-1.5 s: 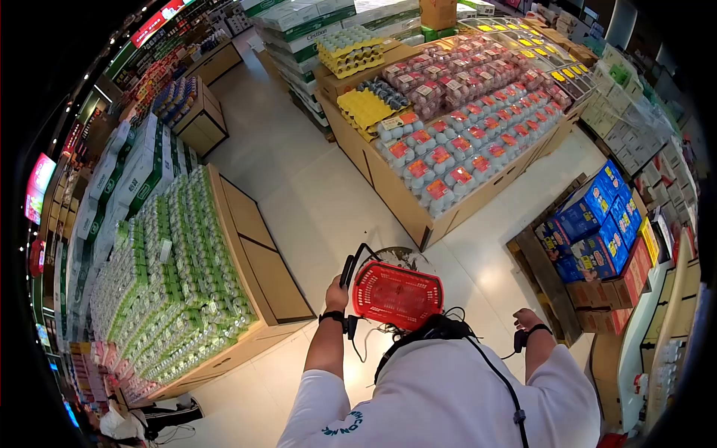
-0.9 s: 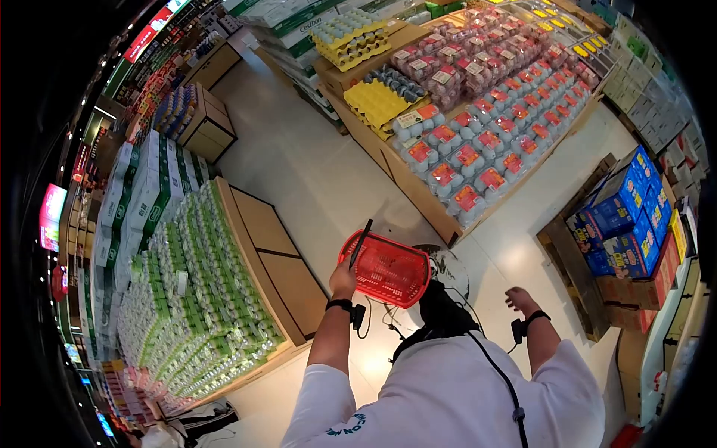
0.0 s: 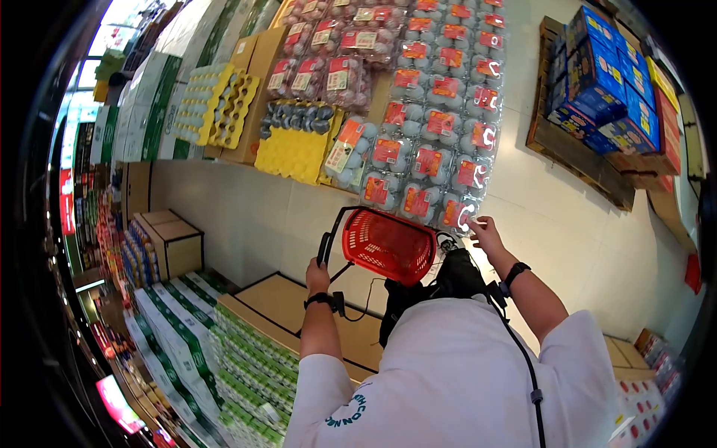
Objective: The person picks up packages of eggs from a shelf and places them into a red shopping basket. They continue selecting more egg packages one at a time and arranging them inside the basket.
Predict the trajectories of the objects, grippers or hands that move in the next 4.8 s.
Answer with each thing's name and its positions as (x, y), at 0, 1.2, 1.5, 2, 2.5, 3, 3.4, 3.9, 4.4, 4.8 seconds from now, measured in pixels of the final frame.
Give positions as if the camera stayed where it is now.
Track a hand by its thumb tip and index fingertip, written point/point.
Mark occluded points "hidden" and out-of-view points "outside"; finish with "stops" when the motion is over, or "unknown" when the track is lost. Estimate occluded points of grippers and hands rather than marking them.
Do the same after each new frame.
red shopping basket with black pull handle: (389, 244) (392, 232) (407, 237) stops
clear egg pack with red label: (457, 213) (453, 257) (434, 260) (405, 254) (388, 228) (395, 224) stops
left hand: (322, 260)/(319, 257) (283, 235)/(275, 231) (285, 233)/(283, 235) (278, 231)/(275, 234) (281, 229)/(277, 226) (282, 228)/(276, 224) (283, 231)/(277, 228) (284, 235)/(280, 238) (299, 237)/(295, 239) (296, 235)/(294, 237)
right hand: (468, 219)/(476, 219) (464, 263)/(465, 261) (442, 264)/(446, 265) (409, 255)/(417, 255) (388, 229)/(391, 233) (394, 225)/(396, 225) (391, 229)/(394, 228) (449, 253)/(446, 254) (425, 208)/(434, 212) (428, 214)/(433, 216)

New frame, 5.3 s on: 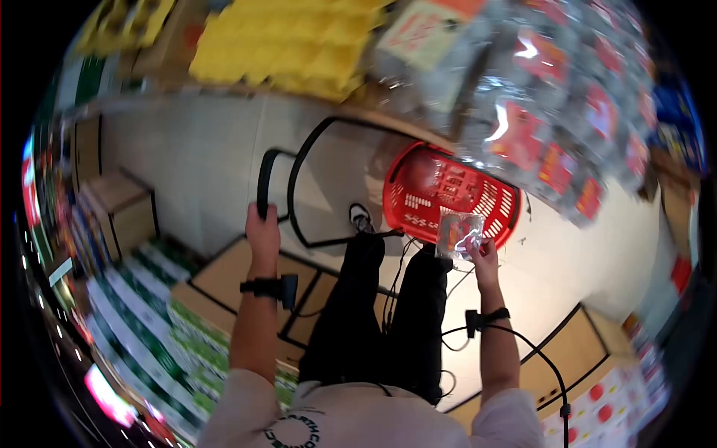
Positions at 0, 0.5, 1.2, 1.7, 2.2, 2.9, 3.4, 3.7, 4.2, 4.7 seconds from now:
clear egg pack with red label: (459, 235) (437, 175) (429, 175) (423, 172) stops
clear egg pack with red label: (506, 132) (506, 132) (506, 132) (506, 132) (506, 132) (506, 137) (514, 204) (456, 232) (457, 187) (451, 180)
left hand: (271, 201)/(268, 206) (267, 192)/(266, 193) (266, 187)/(264, 189) (267, 189)/(263, 185) (275, 199)/(262, 190) (275, 194)/(267, 188) (287, 218)/(278, 209) (331, 262)/(325, 252) (369, 320)/(365, 312) (362, 316)/(360, 311)
right hand: (469, 242)/(476, 238) (431, 178)/(439, 179) (426, 174)/(431, 172) (459, 192)/(454, 185) (553, 183)/(551, 173) (529, 151)/(529, 148) (528, 225)/(536, 202) (464, 237)/(471, 231) (456, 190)/(464, 193) (448, 178)/(457, 174)

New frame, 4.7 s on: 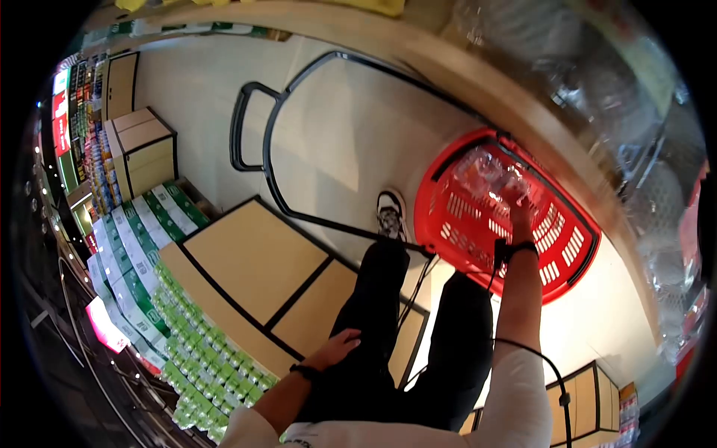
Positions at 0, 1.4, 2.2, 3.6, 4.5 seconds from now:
clear egg pack with red label: hidden hidden hidden (560, 408) (516, 189)
left hand: (358, 339)/(358, 330) outside/(304, 425) (293, 410)/(299, 396) (342, 384)/(348, 379) (439, 243)/(432, 233)

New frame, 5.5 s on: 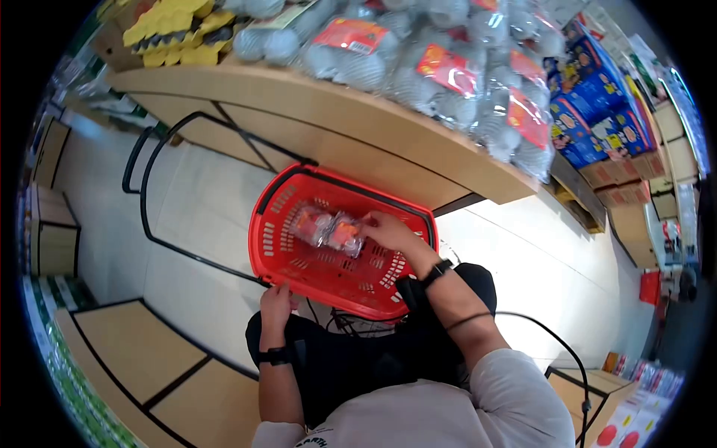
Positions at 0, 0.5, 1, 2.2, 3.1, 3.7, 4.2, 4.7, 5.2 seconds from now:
clear egg pack with red label: (518, 125) (518, 125) (523, 130) (518, 125) (527, 122) (525, 136) (533, 133) (529, 239) (294, 270)
left hand: (287, 278)/(293, 290) (284, 268)/(287, 271) (285, 265)/(286, 269) (285, 261)/(287, 265) (282, 260)/(285, 263) (281, 260)/(283, 263) (280, 260)/(283, 264) (289, 264)/(292, 263) (282, 266)/(292, 251)
right hand: (364, 228)/(366, 223) (576, 161)/(580, 153) (547, 134)/(557, 123) (553, 124)/(551, 119) (558, 132)/(568, 118) (527, 166)/(545, 117) (545, 148)/(555, 110) (534, 241)/(568, 203) (325, 295)/(306, 281)

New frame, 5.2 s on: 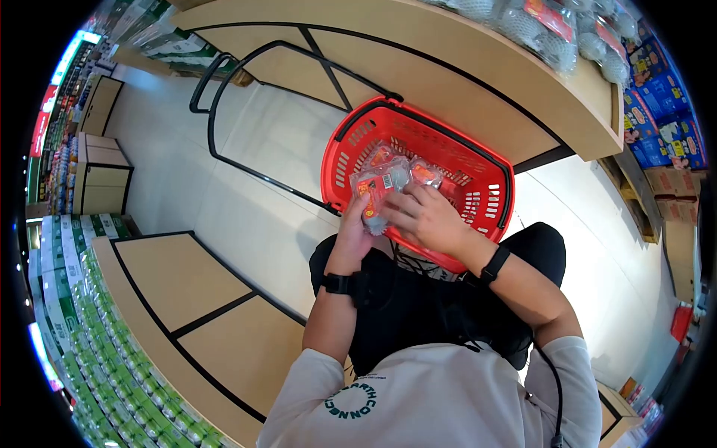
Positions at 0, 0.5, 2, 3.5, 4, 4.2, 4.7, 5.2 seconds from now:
clear egg pack with red label: (380, 190) (396, 199) (451, 196) (440, 202) (440, 202) (440, 202) hidden hidden
clear egg pack with red label: (540, 30) (540, 30) hidden (554, 29) (595, 87) (457, 188) (451, 193) (449, 192)
left hand: (364, 188)/(375, 176) (369, 197)/(367, 180) (353, 194)/(361, 194) stops
right hand: (407, 224)/(391, 203) (412, 199)/(408, 178) (450, 189)/(463, 196) (586, 29)/(579, 26) (634, 109)/(603, 74) (496, 175)/(482, 147) (451, 185)/(478, 174) (453, 187)/(473, 195)

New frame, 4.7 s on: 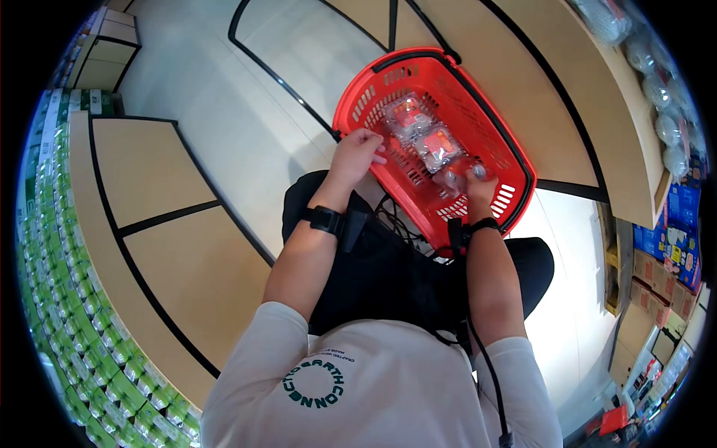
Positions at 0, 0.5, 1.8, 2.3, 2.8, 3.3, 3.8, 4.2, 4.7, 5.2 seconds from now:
clear egg pack with red label: (603, 17) hidden (603, 1) (636, 30) (395, 124) (380, 128) (400, 152) (395, 148) (391, 143) (395, 141)
left hand: (378, 132)/(381, 136) (380, 133)/(381, 138) (378, 133)/(381, 137) (377, 132)/(380, 137) (363, 129)/(368, 134) stops
right hand: (467, 167)/(496, 169) (466, 169)/(480, 186) (613, 5)/(623, 24) unknown

